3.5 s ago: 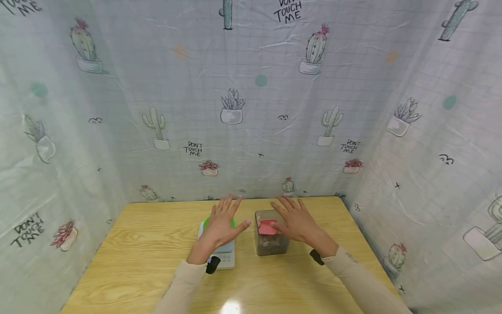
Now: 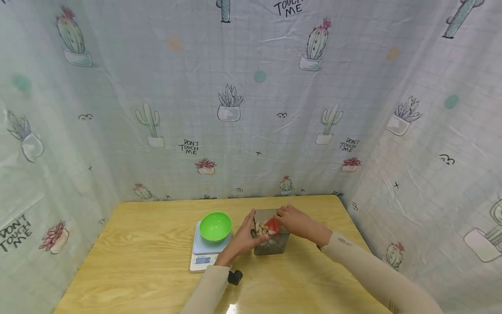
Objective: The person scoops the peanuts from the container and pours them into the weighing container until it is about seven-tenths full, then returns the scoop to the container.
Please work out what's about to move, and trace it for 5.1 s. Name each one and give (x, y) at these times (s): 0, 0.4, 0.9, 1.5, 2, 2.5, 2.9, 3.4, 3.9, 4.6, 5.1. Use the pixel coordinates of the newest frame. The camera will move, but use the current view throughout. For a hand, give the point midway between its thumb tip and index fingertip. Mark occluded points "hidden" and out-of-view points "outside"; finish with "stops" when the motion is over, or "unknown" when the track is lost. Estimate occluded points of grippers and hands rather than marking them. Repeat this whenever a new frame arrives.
pink plastic scoop: (272, 225) (271, 225) (271, 224) (274, 219) (271, 211) (262, 207) (248, 207) (232, 214) (227, 220) (224, 220) (227, 217)
scoopful of peanuts: hidden (267, 230) (266, 225) (269, 220) (266, 212) (257, 209) (243, 208) (228, 216) (223, 222) (214, 233) (215, 233)
right hand: (278, 223) (277, 225) (278, 224) (283, 220) (281, 212) (271, 207) (258, 206) (241, 214) (234, 219) (228, 215) (234, 214)

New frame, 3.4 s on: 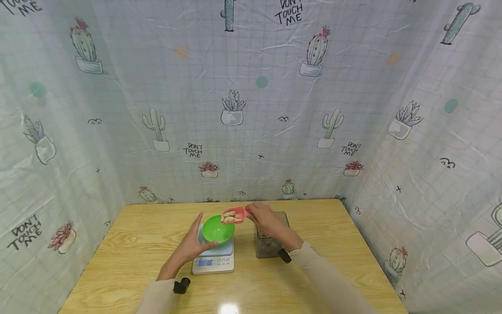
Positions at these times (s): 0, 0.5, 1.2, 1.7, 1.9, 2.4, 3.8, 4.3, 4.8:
pink plastic scoop: (235, 215) (230, 221) (227, 221) (230, 218) (234, 217) (248, 213) (278, 221) (279, 223) (275, 226)
scoopful of peanuts: (231, 217) (226, 223) (217, 234) stops
left hand: (207, 228) (210, 232) (211, 231) (209, 230) (209, 228) (217, 221) (261, 225) stops
right hand: (243, 215) (236, 220) (231, 217) (237, 215) (242, 217) (258, 214) (286, 220) (284, 219) (280, 222)

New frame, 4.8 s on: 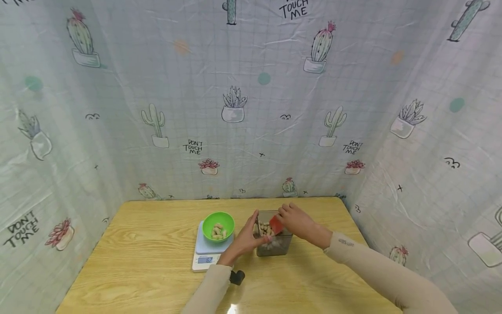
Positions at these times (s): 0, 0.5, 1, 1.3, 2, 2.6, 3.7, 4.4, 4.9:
pink plastic scoop: (276, 224) (275, 226) (274, 227) (273, 228) (271, 227) (273, 224) (278, 211) (260, 207) (243, 211)
scoopful of peanuts: hidden hidden hidden hidden (267, 230) (267, 225) (273, 210) (252, 208) (237, 211)
left hand: (263, 223) (263, 223) (263, 222) (263, 223) (263, 223) (263, 223) (255, 213) (225, 212) (216, 222)
right hand: (281, 221) (281, 221) (281, 224) (278, 226) (274, 228) (281, 224) (289, 211) (269, 208) (252, 211)

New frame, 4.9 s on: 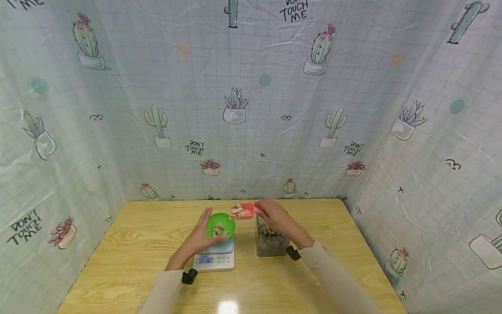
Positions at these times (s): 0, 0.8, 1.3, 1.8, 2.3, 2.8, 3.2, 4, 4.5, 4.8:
pink plastic scoop: (243, 211) (232, 218) (233, 214) (236, 209) (247, 205) (264, 209) (276, 211) (280, 222) stops
scoopful of peanuts: (238, 211) (226, 220) (222, 229) hidden hidden hidden hidden hidden hidden hidden
left hand: (216, 222) (213, 226) (213, 227) (212, 222) (218, 214) (240, 214) (255, 218) (263, 223) stops
right hand: (252, 211) (239, 216) (238, 208) (244, 207) (257, 207) (275, 212) (286, 213) (288, 218) (280, 217) (281, 218)

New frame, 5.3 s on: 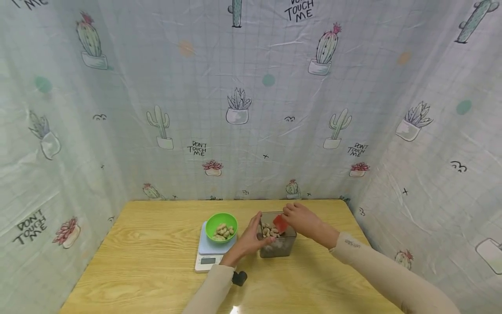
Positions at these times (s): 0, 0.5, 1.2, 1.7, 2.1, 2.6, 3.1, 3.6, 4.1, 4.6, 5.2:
scoopful of peanuts: hidden hidden hidden hidden hidden (268, 231) (268, 232) (269, 230) (269, 228) (272, 225) (276, 219)
right hand: (285, 221) (283, 226) (282, 227) (279, 228) (280, 228) (279, 228) (279, 230) (278, 228) (281, 226) (285, 226) (292, 222)

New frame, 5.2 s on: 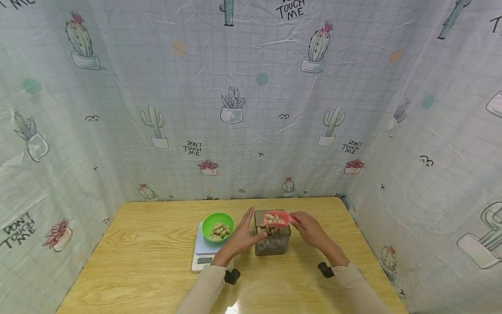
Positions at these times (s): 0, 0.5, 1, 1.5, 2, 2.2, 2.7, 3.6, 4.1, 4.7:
pink plastic scoop: (278, 218) (276, 210) (268, 202) (251, 210) (235, 219) (233, 219) (227, 216) (244, 206) (260, 210) (274, 216)
scoopful of peanuts: (272, 218) (272, 211) (264, 203) (245, 211) (231, 220) (229, 222) (221, 225) hidden hidden hidden
left hand: (259, 220) (252, 212) (231, 211) (215, 223) (212, 230) (212, 230) (210, 229) (209, 221) (226, 216) (257, 220)
right hand: (288, 221) (286, 211) (278, 204) (259, 209) (243, 217) (240, 217) (235, 211) (253, 205) (269, 211) (284, 216)

